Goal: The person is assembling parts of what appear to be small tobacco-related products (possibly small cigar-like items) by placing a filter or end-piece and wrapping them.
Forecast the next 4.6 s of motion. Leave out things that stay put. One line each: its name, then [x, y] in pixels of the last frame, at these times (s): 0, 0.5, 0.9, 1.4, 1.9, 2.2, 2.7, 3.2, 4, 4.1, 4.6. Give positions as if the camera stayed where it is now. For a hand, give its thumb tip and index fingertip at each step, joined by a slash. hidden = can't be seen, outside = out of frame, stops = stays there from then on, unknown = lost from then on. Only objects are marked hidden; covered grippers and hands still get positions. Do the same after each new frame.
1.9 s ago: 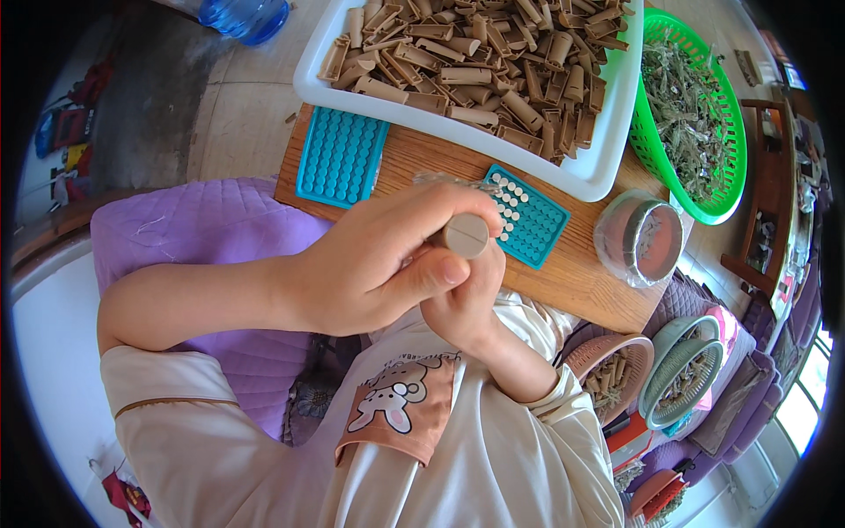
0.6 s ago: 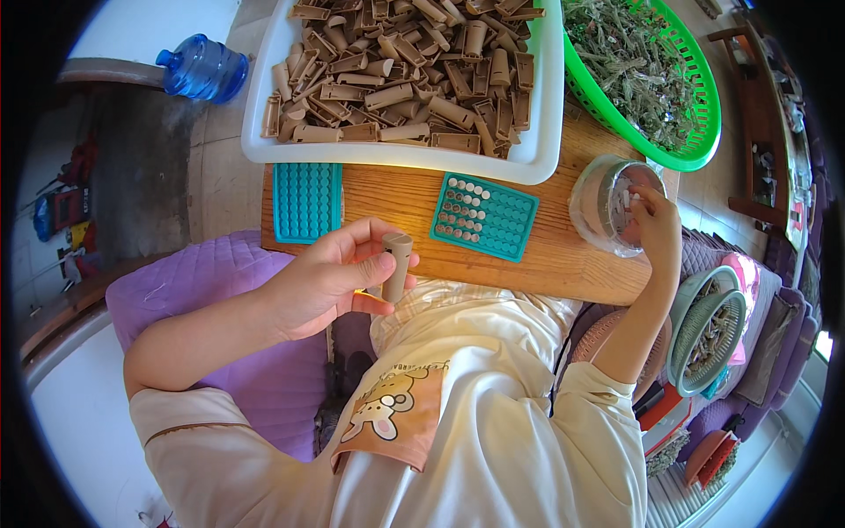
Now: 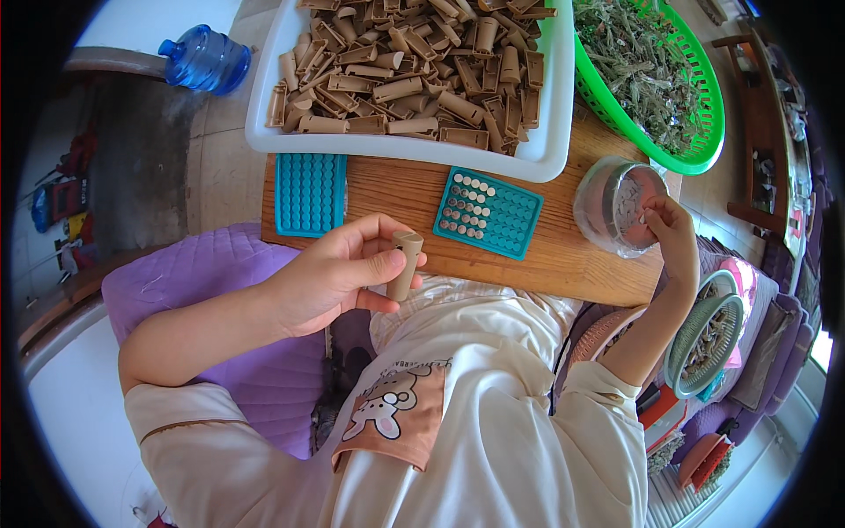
brown cork-shaped cylinder: [405, 254] [405, 250] [402, 250] [399, 253] [396, 261] [392, 255] [400, 251] [414, 268] [417, 269] [417, 272] [426, 269]
small clear plastic tab: [642, 215] [488, 225] [423, 228] [411, 230] [406, 233] [403, 234] [414, 230] [417, 251] [422, 294] [418, 296] hidden
right hand: [653, 213]/[649, 210] [507, 218]/[507, 212] [436, 224]/[439, 219] [420, 227]/[422, 227] [413, 243]/[412, 242] [413, 231]/[412, 232] [413, 236]/[414, 220] [414, 291]/[425, 245] [409, 293]/[420, 231] [408, 293]/[422, 233] [422, 286]/[429, 231]

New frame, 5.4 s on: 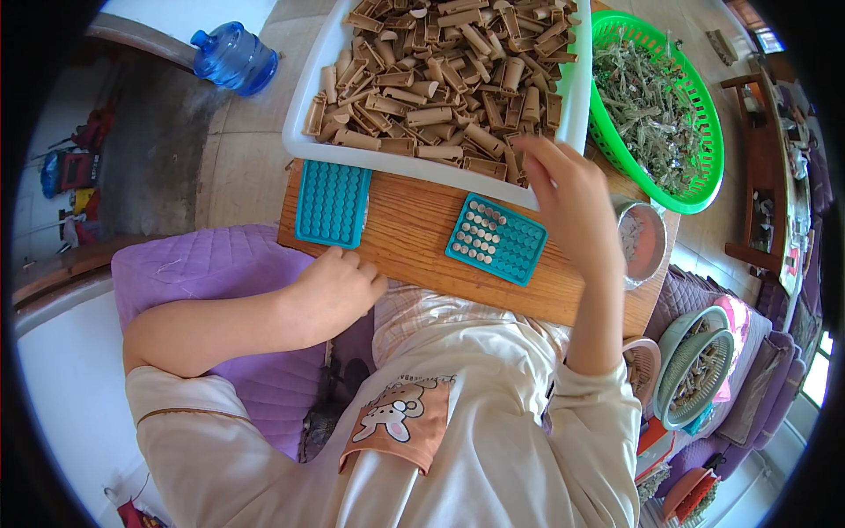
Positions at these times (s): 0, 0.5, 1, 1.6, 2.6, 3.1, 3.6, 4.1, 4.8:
brown half-cylinder shell: hidden [533, 95] [670, 180] [542, 294] [536, 333] [537, 332] [610, 268] [608, 269] [596, 279]
tangled bunch of wire string lights: hidden hidden hidden hidden [741, 111] [702, 136] [683, 177] [647, 253] [651, 272]
left hand: [362, 301]/[369, 285] [339, 344]/[339, 340] [387, 367]/[395, 369] [545, 295]/[562, 273] [543, 314]/[556, 315] [542, 312]/[552, 318] [648, 283]/[638, 258] [642, 266]/[643, 242] [633, 294]/[623, 276]
right hand: [546, 172]/[540, 155] [516, 122]/[521, 120] [660, 200]/[659, 197] [530, 333]/[532, 313] [764, 125]/[756, 115] [751, 131]/[744, 124] [752, 170]/[746, 159] [720, 276]/[706, 250] [700, 272]/[694, 259]

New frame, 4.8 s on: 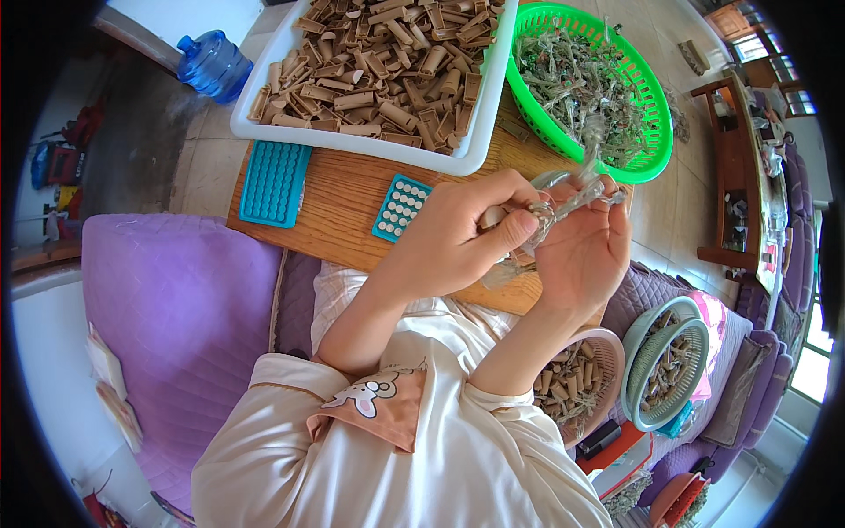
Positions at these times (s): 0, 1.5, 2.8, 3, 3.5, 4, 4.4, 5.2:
brown half-cylinder shell: [492, 218] [428, 216] [471, 225] [484, 220] [473, 221] [464, 222] [458, 222] [448, 213]
tangled bunch of wire string lights: [561, 209] [522, 232] [518, 241] [519, 249] [505, 223] [499, 231] [481, 240] [506, 225]
left hand: [537, 229]/[528, 216] [482, 230]/[474, 208] [510, 272]/[513, 215] [532, 248]/[522, 199] [478, 232]/[473, 218] [481, 242]/[478, 232] [490, 237]/[489, 230] [492, 211]/[480, 193]
right hand: [628, 208]/[614, 190] [592, 248]/[578, 212] [555, 210]/[545, 184] [556, 212]/[547, 182] [577, 188]/[587, 160] [532, 184]/[530, 162] [524, 200]/[517, 178] [569, 209]/[552, 185]

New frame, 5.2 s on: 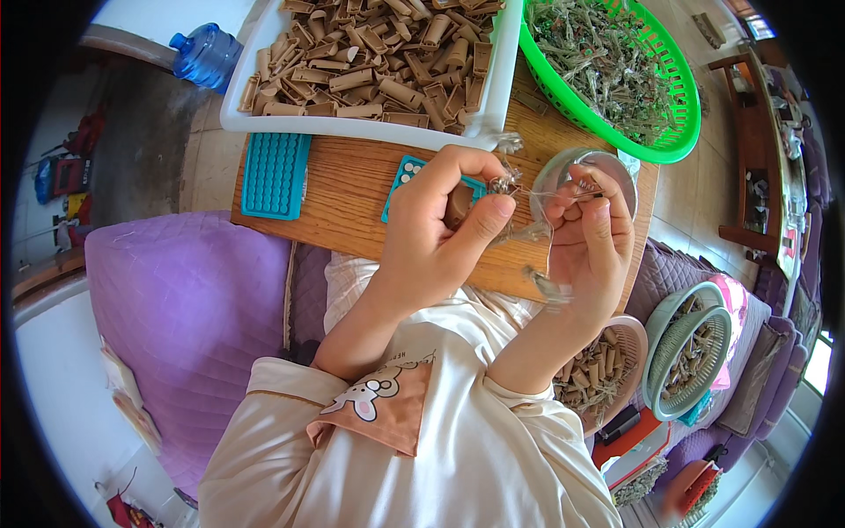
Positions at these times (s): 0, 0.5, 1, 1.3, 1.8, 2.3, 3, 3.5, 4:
brown half-cylinder shell: [458, 206] [455, 209] [460, 219] [462, 224] hidden hidden [459, 225] hidden hidden
tangled bunch of wire string lights: [526, 218] [525, 216] [525, 204] [517, 205] [547, 220] [525, 223] [532, 236] [542, 245] [540, 251]
left hand: [509, 203]/[495, 181] [515, 227]/[511, 176] [515, 219]/[520, 165] [502, 210]/[504, 188] [514, 239]/[523, 221] [505, 208]/[510, 199] [510, 221]/[511, 205] [511, 252]/[520, 241] [505, 269]/[513, 266]
right hand: [599, 200]/[578, 171] [599, 218]/[579, 183] [588, 239]/[575, 204] [571, 240]/[574, 190] [536, 236]/[552, 178] [537, 232]/[539, 209] [529, 264]/[537, 243] [536, 292]/[550, 242] [552, 309]/[557, 247]

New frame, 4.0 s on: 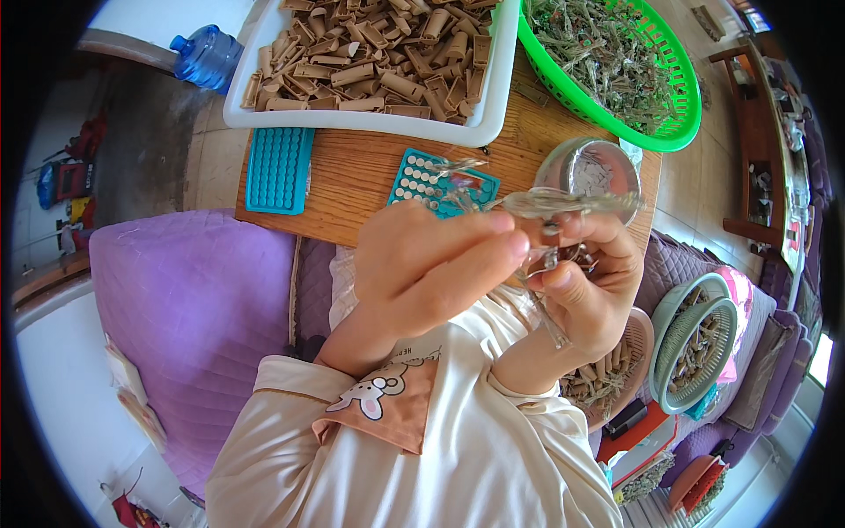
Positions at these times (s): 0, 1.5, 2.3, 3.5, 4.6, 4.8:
tangled bunch of wire string lights: [544, 231] [561, 189] [548, 214] [536, 283] [529, 258] [530, 255]
left hand: [509, 251]/[517, 245] [527, 224]/[519, 215] [513, 230]/[506, 222] [520, 240]/[523, 230] [528, 221]/[511, 210] [524, 230]/[515, 213]
right hand: [558, 290]/[561, 228] [561, 225]/[597, 163] [558, 249]/[599, 204] [536, 272]/[532, 231] [555, 227]/[546, 193] [539, 229]/[539, 201]

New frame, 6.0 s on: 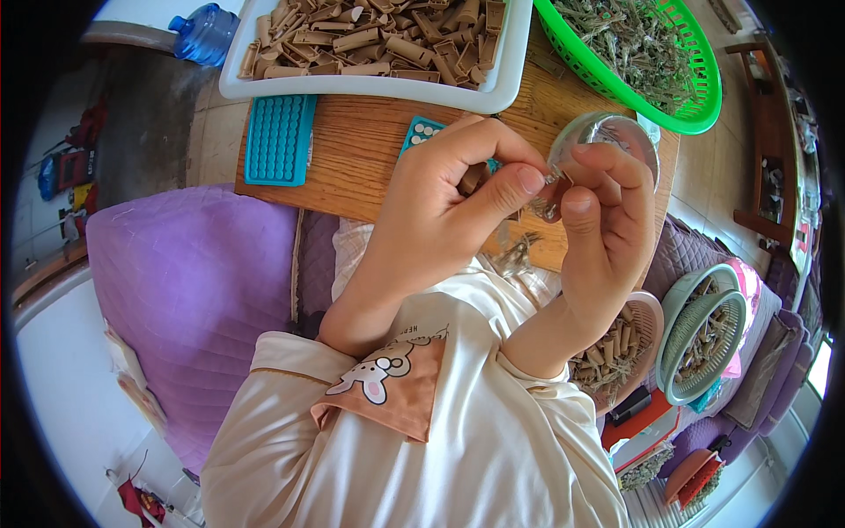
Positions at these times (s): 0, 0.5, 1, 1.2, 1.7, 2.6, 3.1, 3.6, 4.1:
brown half-cylinder shell: [473, 178] [480, 187] hidden hidden hidden [475, 199] [471, 203] hidden hidden
tangled bunch of wire string lights: [531, 227] [507, 245] [540, 230] [540, 219] [551, 248] [551, 241] [551, 245] [529, 242] [527, 260]
left hand: [538, 180]/[529, 174] [546, 192]/[531, 206] [540, 202]/[527, 184] [536, 191]/[529, 174] [554, 224]/[543, 213] [553, 201]/[538, 182] [553, 201]/[541, 188] [545, 210]/[528, 186] [524, 239]/[523, 226]
right hand: [567, 190]/[580, 152] [546, 214]/[567, 193] [565, 220]/[633, 198] [534, 236]/[599, 206] [650, 199]/[553, 184] [567, 235]/[588, 191] [552, 208]/[627, 174] [636, 166]/[595, 146] [610, 200]/[553, 215]

